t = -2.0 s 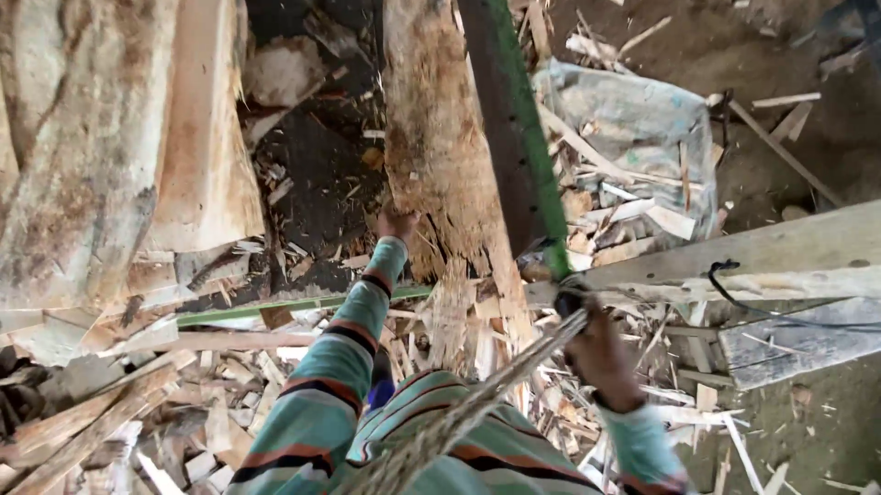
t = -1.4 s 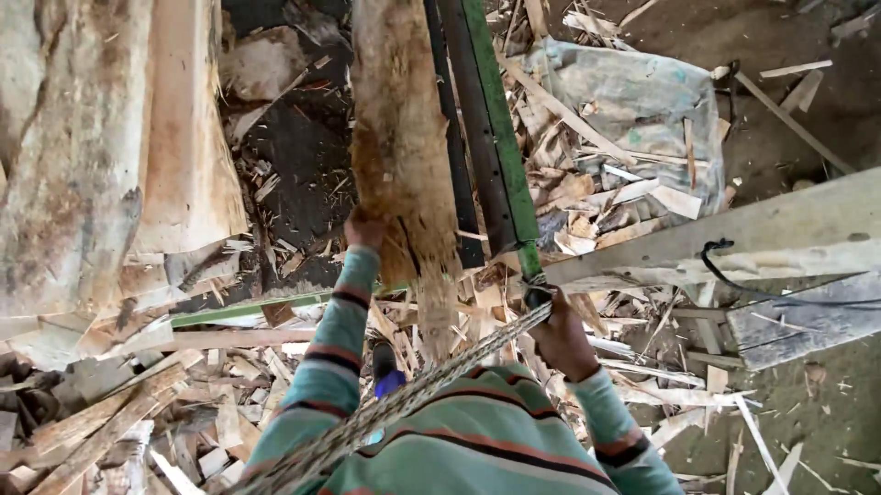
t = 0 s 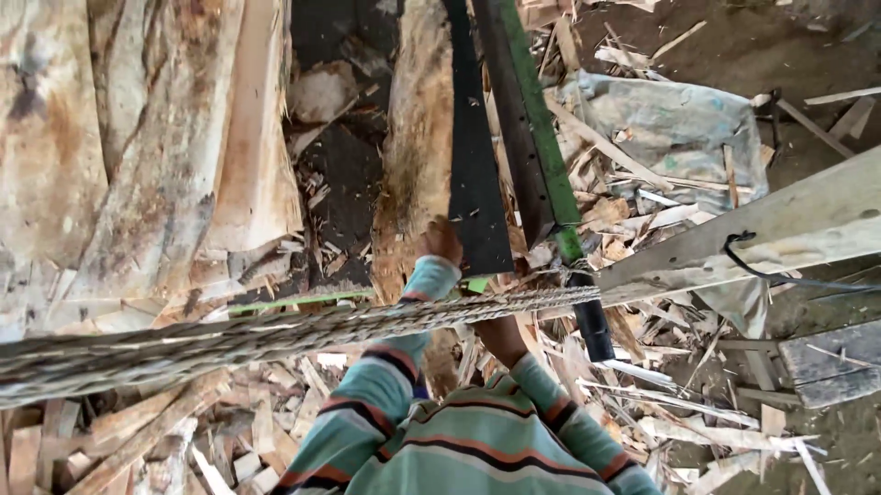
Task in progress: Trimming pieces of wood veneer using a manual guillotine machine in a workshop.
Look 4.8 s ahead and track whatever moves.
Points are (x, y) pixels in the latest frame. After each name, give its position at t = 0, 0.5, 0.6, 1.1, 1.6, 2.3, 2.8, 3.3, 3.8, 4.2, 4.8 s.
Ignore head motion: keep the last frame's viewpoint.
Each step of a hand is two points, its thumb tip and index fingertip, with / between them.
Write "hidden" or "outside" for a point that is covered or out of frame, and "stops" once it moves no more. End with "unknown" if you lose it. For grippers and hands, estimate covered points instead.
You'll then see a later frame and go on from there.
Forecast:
long brown wood veneer strip: (417, 144) (435, 149) (440, 150) (451, 134) (454, 141) (445, 147) (402, 140) (290, 202) (284, 205) (295, 217) (310, 214)
green guillotine blade arm with black handle: (527, 117) (517, 110) (508, 105) (475, 97) (474, 89) (497, 124) (498, 133) (502, 136) (505, 128) (503, 125) (514, 138)
left hand: (447, 233)/(439, 218) (407, 217)/(406, 204) (414, 223)/(412, 216) (446, 213)/(420, 190) (446, 208)/(419, 186) (436, 197)/(436, 196) (420, 199)/(413, 190) (337, 225)/(349, 213) (335, 229)/(336, 225) (391, 225)/(385, 217) (427, 216)/(417, 217)
right hand: (470, 317)/(473, 314) (595, 296)/(576, 282) (592, 286)/(570, 272) (550, 302)/(551, 283) (556, 281)/(558, 264) (540, 312)/(547, 296) (548, 308)/(554, 287) (548, 307)/(552, 286) (553, 315)/(559, 300) (557, 307)/(564, 294) (557, 299)/(560, 284)

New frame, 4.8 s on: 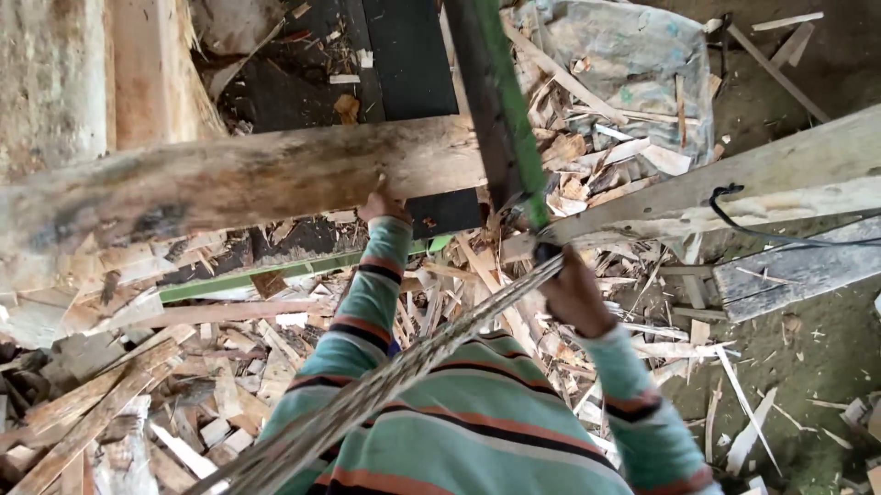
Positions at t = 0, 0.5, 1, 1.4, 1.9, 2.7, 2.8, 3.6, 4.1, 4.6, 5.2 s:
long brown wood veneer strip: (241, 182) (235, 177) (216, 163) (359, 198) (298, 227) (321, 173) (325, 185) (348, 259) (300, 262) outside outside
green guillotine blade arm with black handle: (498, 96) (479, 91) (503, 61) (501, 55) (498, 87) (490, 100) (486, 102) (464, 73) (412, 29) (427, 39) (395, 18)
left hand: (384, 175)/(372, 176) (380, 175)/(387, 160) (377, 215)/(384, 206) (322, 260)/(322, 256) (212, 244)/(215, 219) (265, 165)/(265, 137) (259, 169)/(259, 142) (362, 323)/(358, 304) (369, 372)/(358, 355) outside (355, 455)/(356, 436)
right hand: (537, 269)/(540, 251) (512, 275)/(518, 262) (544, 276)/(550, 266) (546, 279)/(552, 259) (540, 281)/(545, 260) (521, 283)/(537, 257) (526, 283)/(532, 263) (528, 269)/(542, 260) (516, 250)/(535, 251) (519, 237)/(537, 237) (504, 266)/(519, 257)

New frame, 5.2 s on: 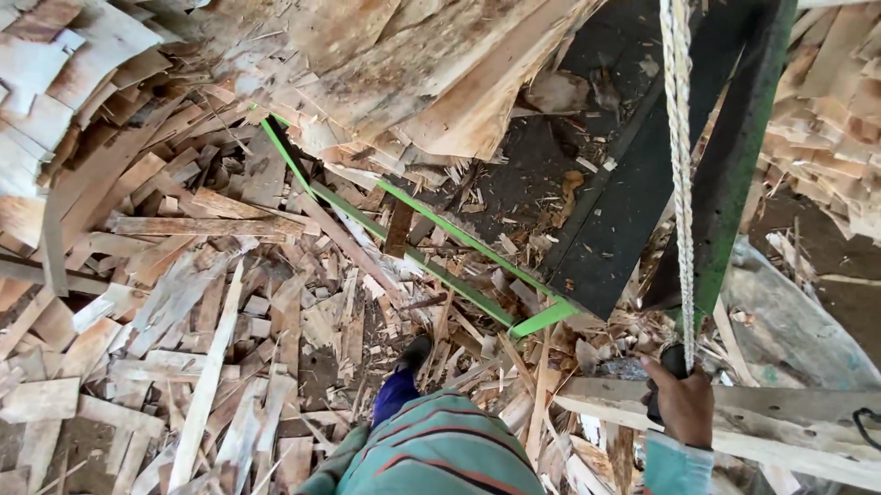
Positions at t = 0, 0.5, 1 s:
green guillotine blade arm with black handle: (730, 172) (726, 161) (715, 127)
left hand: (363, 398)/(371, 388) (373, 356)/(363, 351) (360, 174)/(342, 156)
right hand: (645, 359)/(656, 366) (658, 388)/(683, 392) (502, 322)/(528, 310)

